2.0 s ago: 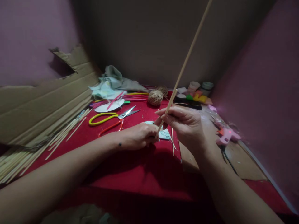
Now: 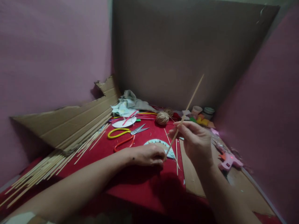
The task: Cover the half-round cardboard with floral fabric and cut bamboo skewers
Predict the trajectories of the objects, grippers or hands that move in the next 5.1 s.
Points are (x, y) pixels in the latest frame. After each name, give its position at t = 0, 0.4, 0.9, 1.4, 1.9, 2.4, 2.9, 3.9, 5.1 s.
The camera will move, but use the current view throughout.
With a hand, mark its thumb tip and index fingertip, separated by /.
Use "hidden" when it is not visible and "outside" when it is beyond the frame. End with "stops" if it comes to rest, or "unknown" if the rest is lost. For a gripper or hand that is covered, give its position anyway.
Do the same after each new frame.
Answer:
scissors with yellow and red handles: (128, 134) (131, 134) (132, 129) (148, 139) (151, 142) (150, 144) (148, 146) (142, 142) (148, 141)
bamboo skewer: (184, 117) (178, 158) (180, 155) (179, 157) (178, 160) (177, 161) (177, 162) (174, 153) (170, 140)
short cut bamboo stick: (174, 139) (181, 177) (187, 176) (186, 175) (186, 180) (186, 180) (186, 178) (183, 157) (181, 164)
left hand: (164, 162)/(164, 162) (129, 139)/(128, 133) (138, 136)/(142, 130) (146, 144)/(153, 137) (150, 149)/(157, 142) (151, 151)/(161, 144) (145, 151)/(147, 151) (146, 144)/(147, 146) (147, 146)/(151, 142)
right hand: (179, 125)/(177, 124) (173, 134)/(173, 135) (176, 137)/(177, 140) (175, 144)/(173, 146) (172, 148)/(170, 151) (170, 150)/(167, 151) (170, 147)/(167, 150) (177, 131)/(176, 133) (166, 138)/(166, 140)

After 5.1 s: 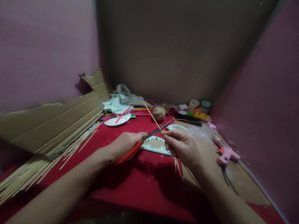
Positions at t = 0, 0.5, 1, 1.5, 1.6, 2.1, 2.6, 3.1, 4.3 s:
scissors with yellow and red handles: (143, 140) (142, 141) (143, 141) (144, 140) (144, 140) (142, 141) (123, 131) stops
bamboo skewer: (167, 138) (167, 139) (168, 140) (167, 138) (167, 139) (166, 140) (173, 151) (165, 153) (180, 152)
left hand: (143, 144)/(147, 140) (140, 144)/(142, 144) (141, 145)/(146, 144) (141, 145)/(145, 144) (143, 145)/(147, 142) (139, 146)/(142, 145) (130, 133)/(124, 130) (151, 132)/(151, 131) (111, 216)/(107, 222)
right hand: (163, 136)/(162, 138) (162, 135)/(163, 140) (165, 138)/(165, 142) (161, 135)/(164, 144) (162, 137)/(161, 142) (161, 136)/(162, 142) (163, 132)/(160, 137) (154, 142)/(150, 148) (181, 127)/(181, 128)

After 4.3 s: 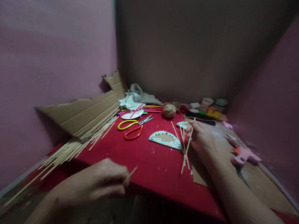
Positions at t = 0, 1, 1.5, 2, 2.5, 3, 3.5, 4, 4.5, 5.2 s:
bamboo skewer: (188, 146) (188, 151) (189, 150) (186, 135) (182, 133) (186, 128) (177, 125) (181, 131) (181, 130) (186, 162)
bamboo skewer: hidden hidden hidden (76, 75) (197, 107) (197, 98) (184, 94) (188, 106) (187, 109) (183, 147)
left hand: (127, 187)/(124, 191) (74, 154)/(76, 156) unknown
right hand: (191, 122)/(190, 124) (187, 125)/(186, 126) (188, 126)/(187, 126) (196, 118)/(197, 117) (188, 120)/(186, 119) (190, 118)/(190, 119) (176, 124)/(174, 123) (181, 127)/(178, 127) (182, 119)/(179, 116) (178, 124)/(178, 127)

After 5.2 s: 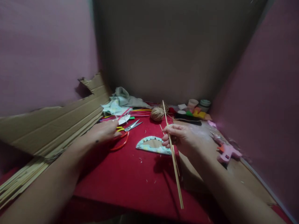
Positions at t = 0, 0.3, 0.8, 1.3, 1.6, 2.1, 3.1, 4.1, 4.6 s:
scissors with yellow and red handles: (123, 131) (129, 134) (141, 138) (142, 143) (143, 145) (139, 149) (136, 145) stops
bamboo skewer: (176, 171) (176, 173) (182, 176) (182, 178) (181, 178) (178, 177) (182, 170) (180, 167) (180, 166)
bamboo skewer: (172, 154) (172, 154) (175, 155) (173, 158) (172, 159) (170, 160) (167, 148) (169, 151) (167, 151)
right hand: (165, 129)/(166, 132) (166, 133)/(166, 136) (169, 138)/(165, 142) (166, 145)/(162, 148) (165, 146)/(161, 151) (163, 147)/(159, 152) (157, 135)/(161, 141) (160, 138)/(160, 142) (156, 136)/(159, 141)

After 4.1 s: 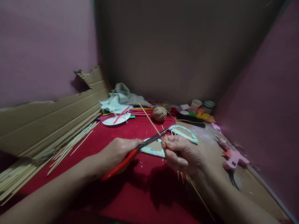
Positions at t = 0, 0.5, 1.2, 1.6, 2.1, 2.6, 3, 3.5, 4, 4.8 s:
scissors with yellow and red handles: (137, 149) (136, 149) (137, 150) (137, 145) (121, 132) (118, 135) stops
bamboo skewer: (190, 179) (188, 177) (188, 179) (185, 176) (190, 176) (186, 193) (186, 197) (181, 198) (185, 185) (185, 170)
bamboo skewer: (176, 159) (173, 158) (175, 162) (175, 160) (180, 161) (172, 174) (173, 178) (171, 181) (183, 186) (181, 168)
left hand: (139, 154)/(143, 151) (133, 151)/(133, 153) (134, 152)/(135, 153) (136, 148)/(138, 145) (124, 137)/(119, 134) (148, 140)/(149, 136) (147, 141)/(143, 139) (148, 143)/(141, 147) (147, 152)/(143, 162) (81, 132)/(81, 135)
right hand: (166, 143)/(165, 147) (161, 140)/(164, 145) (165, 141)/(161, 148) (165, 137)/(162, 142) (169, 133)/(167, 137) (156, 149)/(154, 154) (155, 151)/(154, 156) (154, 149)/(153, 154) (169, 135)/(169, 139) (178, 130)/(179, 130)

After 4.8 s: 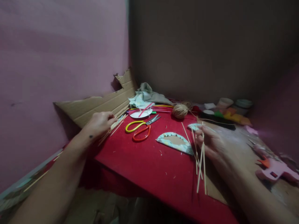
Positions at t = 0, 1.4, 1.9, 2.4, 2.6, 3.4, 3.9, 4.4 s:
bamboo skewer: (204, 163) (201, 160) (201, 147) (199, 157) stops
bamboo skewer: (200, 163) (196, 159) (199, 146) (192, 116) (185, 131) (201, 126) (199, 130) (200, 133)
bamboo skewer: hidden hidden hidden (122, 116) (153, 88) (215, 93) (214, 98) (210, 102)
right hand: (199, 127)/(200, 127) (201, 126)/(202, 127) (194, 118)/(197, 119) (195, 96)/(199, 98) (190, 105)/(193, 109) (198, 123)/(198, 125) (194, 128)/(197, 133) (196, 128)/(194, 123)

